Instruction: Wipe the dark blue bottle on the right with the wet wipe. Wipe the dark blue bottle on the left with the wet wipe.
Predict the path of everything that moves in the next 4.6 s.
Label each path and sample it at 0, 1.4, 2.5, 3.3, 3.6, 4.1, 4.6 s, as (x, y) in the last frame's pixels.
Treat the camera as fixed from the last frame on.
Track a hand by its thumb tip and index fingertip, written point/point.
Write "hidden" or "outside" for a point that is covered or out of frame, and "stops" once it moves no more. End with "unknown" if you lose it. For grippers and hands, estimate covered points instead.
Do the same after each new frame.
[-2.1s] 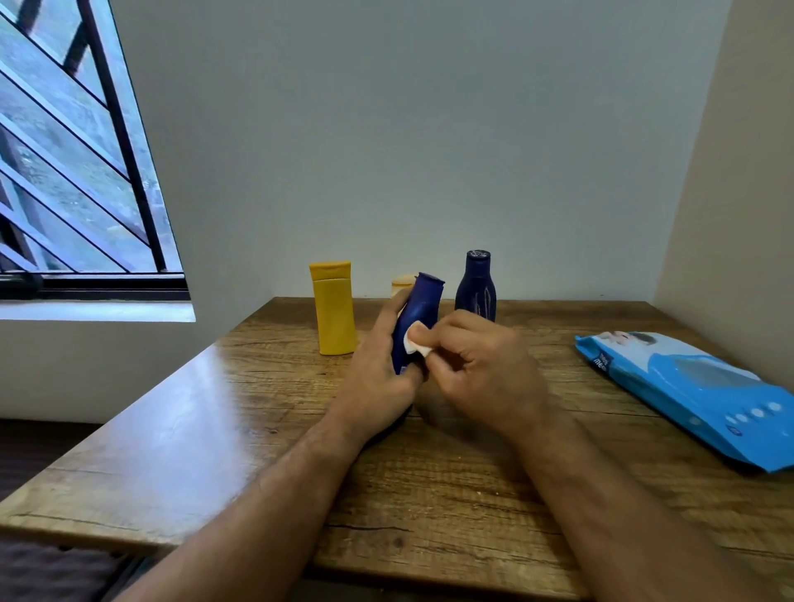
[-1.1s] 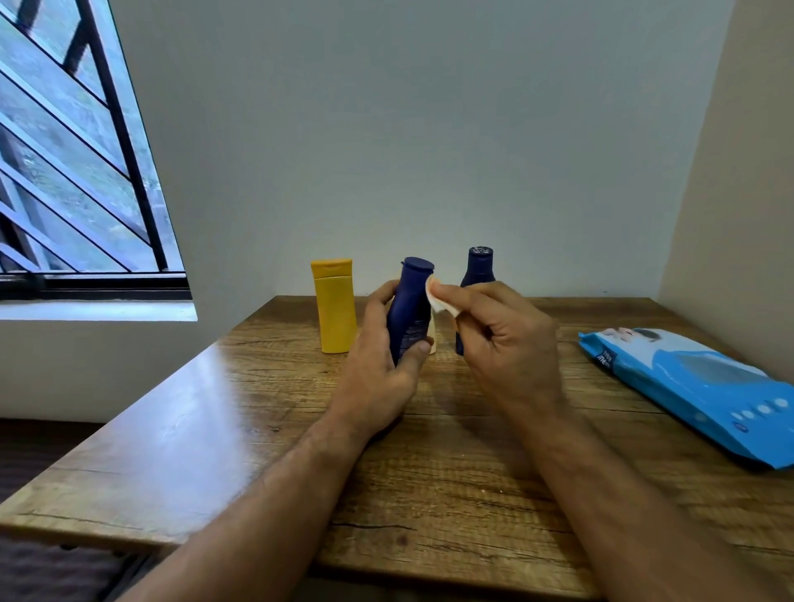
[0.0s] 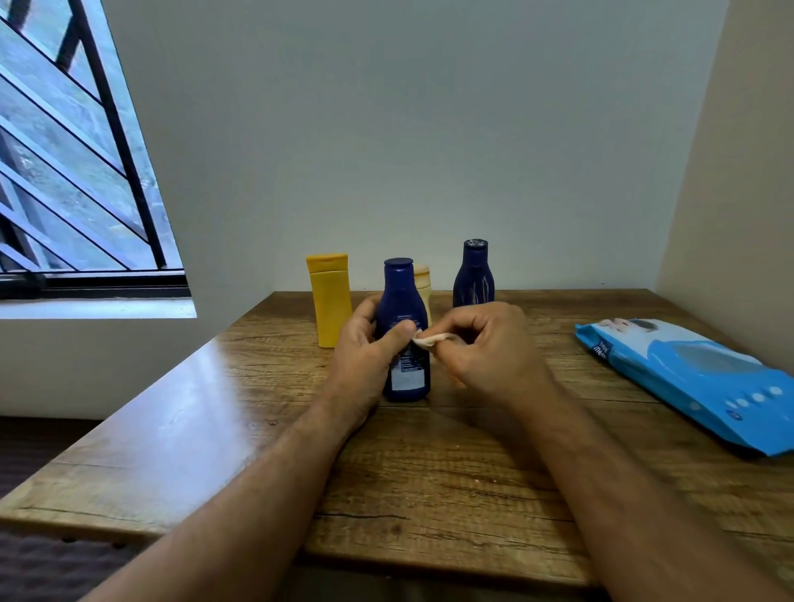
dark blue bottle with label: (403, 329) (562, 299) stops
plain dark blue bottle: (474, 284) (474, 284) (474, 284) (477, 320) (437, 370) (423, 373) (408, 378)
white wet wipe: (431, 339) (581, 320) (520, 318) (537, 299) (484, 307) (432, 334) (426, 328)
left hand: (416, 323)/(409, 300) (556, 331)/(547, 309) (477, 258)/(457, 235) (491, 251)/(466, 245) (430, 305)/(431, 307) (408, 298)/(426, 312) (417, 309)/(432, 326)
right hand: (431, 340)/(418, 337) (567, 320)/(587, 313) (514, 323)/(512, 315) (525, 302)/(528, 290) (485, 316)/(474, 298) (437, 335)/(422, 320) (433, 331)/(419, 318)

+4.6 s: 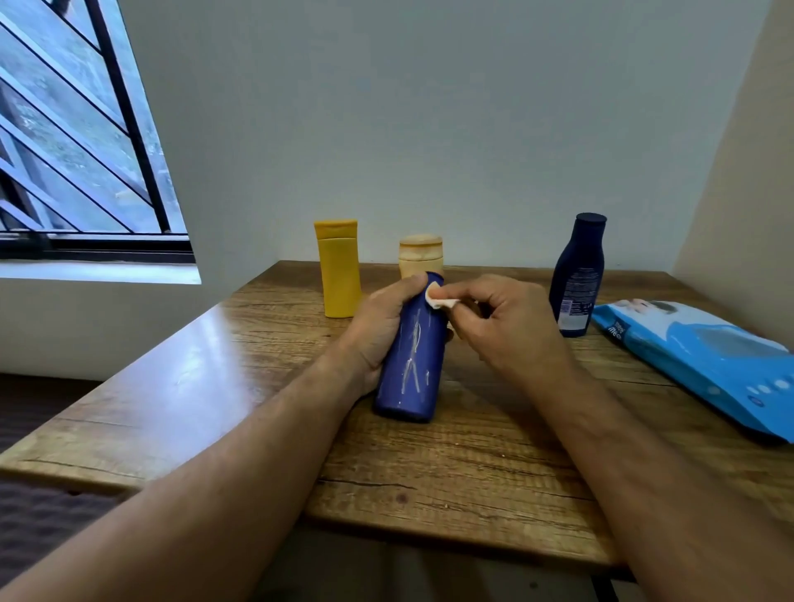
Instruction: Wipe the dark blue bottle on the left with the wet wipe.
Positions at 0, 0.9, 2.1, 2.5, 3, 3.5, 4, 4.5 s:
plain dark blue bottle: (416, 350) (402, 325) (410, 329) (410, 325) (413, 324) (412, 316) (415, 315) (392, 298)
white wet wipe: (438, 298) (416, 341) (418, 298) (408, 317) (405, 308) (397, 337) (404, 333) (409, 331)
left hand: (429, 278)/(443, 297) (393, 270)/(427, 276) (397, 281)/(436, 284) (399, 277)/(438, 283) (403, 275)/(439, 289) (408, 271)/(443, 288) (421, 274)/(441, 280) (377, 248)/(421, 269)
right hand: (445, 301)/(431, 287) (414, 340)/(402, 343) (422, 302)/(406, 292) (415, 317)/(397, 311) (413, 312)/(396, 297) (407, 336)/(385, 325) (415, 328)/(392, 319) (415, 327)/(398, 314)

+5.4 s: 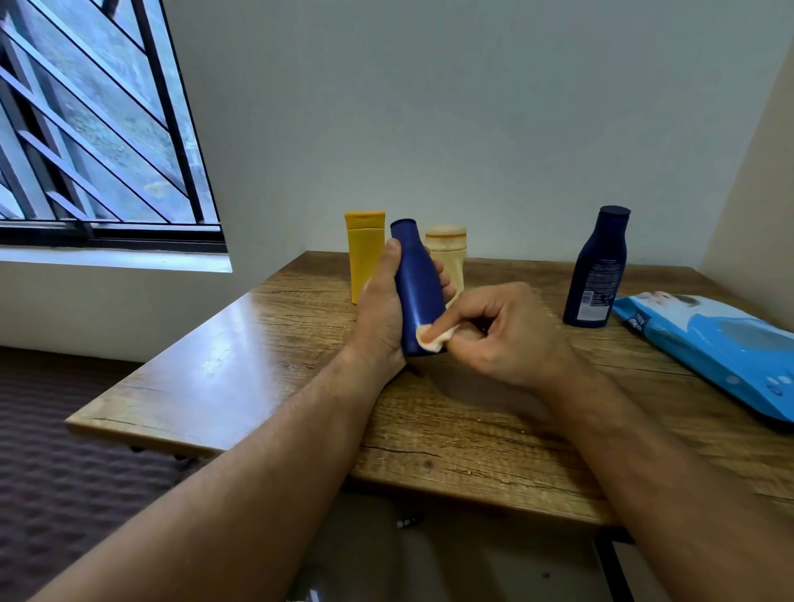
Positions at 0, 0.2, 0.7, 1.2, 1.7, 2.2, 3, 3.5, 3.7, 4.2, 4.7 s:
plain dark blue bottle: (418, 288) (420, 288) (426, 293) (432, 299) (457, 294) (463, 291) (434, 285) (436, 288) (437, 289) (449, 303) (452, 297)
white wet wipe: (433, 340) (422, 342) (445, 317) (442, 313) (467, 282) (482, 260) (432, 340) (437, 344) (442, 304) (443, 294) (460, 265)
left hand: (400, 241)/(439, 266) (405, 241)/(437, 264) (413, 242)/(446, 265) (418, 248)/(434, 262) (472, 308)/(476, 253) (488, 319)/(469, 240) (407, 253)/(454, 268) (405, 249)/(448, 274) (404, 253)/(454, 272) (438, 254)/(455, 272) (422, 256)/(466, 273)
right hand: (435, 334)/(421, 330) (424, 338)/(406, 331) (448, 314)/(433, 308) (444, 309)/(434, 308) (477, 280)/(461, 265) (494, 261)/(481, 240) (443, 340)/(422, 336) (451, 337)/(421, 335) (449, 302)/(430, 293) (455, 291)/(434, 278) (470, 269)/(456, 250)

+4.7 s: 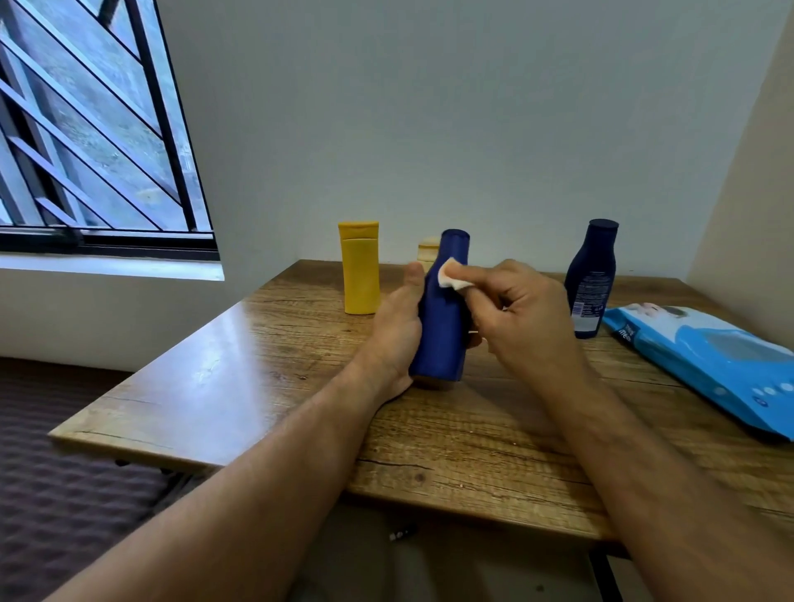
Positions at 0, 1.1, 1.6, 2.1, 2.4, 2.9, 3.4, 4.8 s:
plain dark blue bottle: (444, 308) (437, 316) (409, 287) (414, 281) (437, 308) (447, 289) (445, 279) (450, 293)
white wet wipe: (452, 277) (465, 266) (440, 297) (457, 291) (457, 288) (457, 279) (445, 305) (486, 261)
left hand: (415, 267)/(458, 284) (417, 266)/(456, 298) (404, 265)/(416, 258) (403, 262)/(413, 252) (448, 298)/(457, 280) (466, 311)/(440, 236) (454, 303)/(429, 240) (468, 282)/(461, 254)
right hand: (462, 281)/(447, 262) (464, 275)/(456, 256) (449, 298)/(433, 292) (459, 290)/(447, 289) (465, 285)/(447, 276) (472, 284)/(457, 261) (450, 308)/(433, 286) (496, 259)/(481, 241)

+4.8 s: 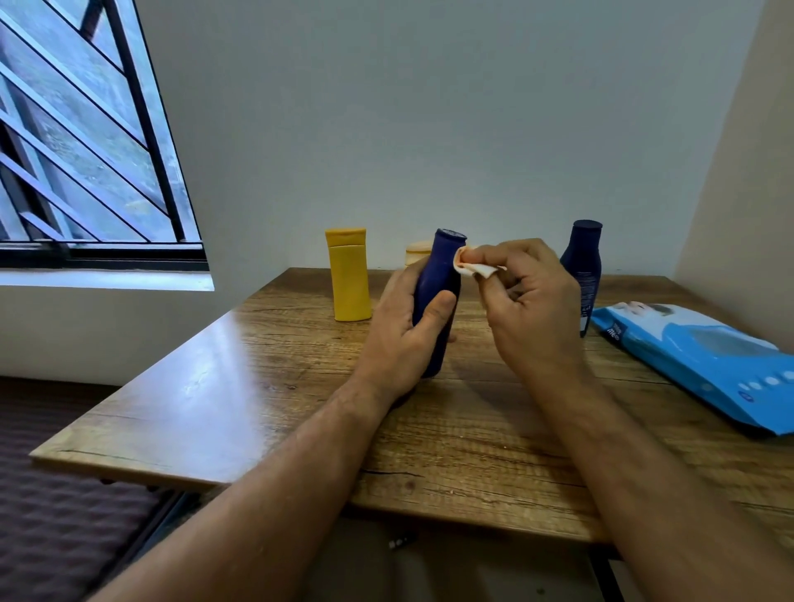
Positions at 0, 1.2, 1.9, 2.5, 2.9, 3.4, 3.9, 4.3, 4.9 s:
plain dark blue bottle: (437, 299) (429, 306) (423, 305) (422, 302) (425, 303) (449, 314) (449, 291) (463, 312) (447, 306)
white wet wipe: (471, 266) (472, 275) (461, 282) (462, 275) (469, 271) (464, 277) (477, 276) (478, 281) (493, 269)
left hand: (454, 287)/(447, 259) (434, 334)/(430, 288) (433, 330)/(425, 287) (433, 326)/(421, 284) (452, 319)/(418, 270) (461, 311)/(418, 257) (420, 316)/(439, 249) (462, 334)/(443, 276) (453, 324)/(445, 292)
right hand: (481, 263)/(465, 246) (477, 279)/(464, 260) (474, 281)/(456, 263) (472, 278)/(455, 254) (475, 273)/(462, 250) (474, 273)/(462, 255) (480, 273)/(467, 262) (474, 281)/(469, 273) (487, 270)/(478, 265)

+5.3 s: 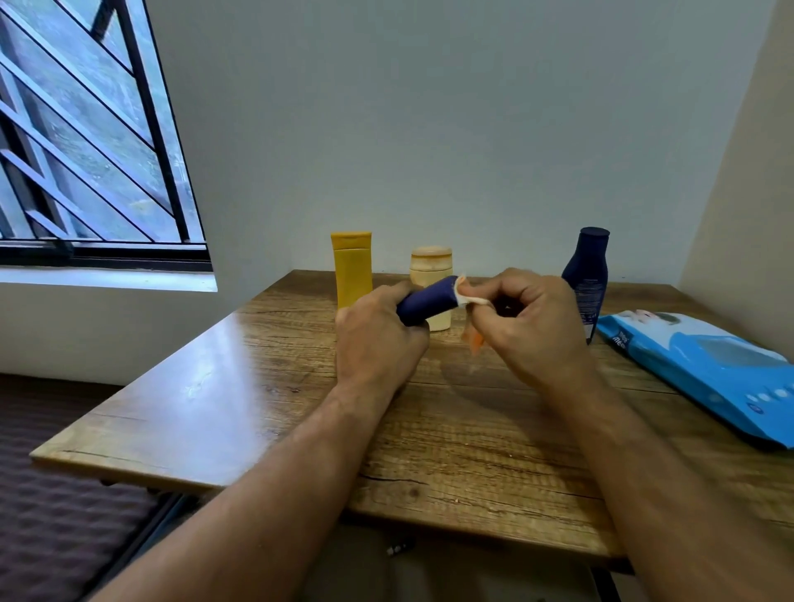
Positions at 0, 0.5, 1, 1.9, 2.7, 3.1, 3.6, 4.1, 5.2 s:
plain dark blue bottle: (422, 305) (418, 305) (423, 306) (424, 298) (452, 321) (470, 316) (438, 284) (462, 307) (498, 287)
white wet wipe: (470, 298) (455, 301) (468, 288) (472, 287) (471, 279) (473, 294) (480, 310) (471, 282) (524, 306)
left hand: (422, 317)/(424, 285) (421, 319)/(423, 283) (421, 319)/(428, 288) (442, 317)/(437, 293) (422, 313)/(450, 263) (468, 336)/(441, 284) (468, 318)/(434, 282) (481, 344)/(450, 294) (502, 323)/(488, 290)
right hand: (468, 303)/(460, 290) (457, 302)/(449, 286) (469, 292)/(459, 272) (473, 288)/(465, 272) (478, 278)/(465, 267) (472, 301)/(464, 293) (479, 286)/(469, 285) (484, 283)/(471, 262) (525, 310)/(515, 301)

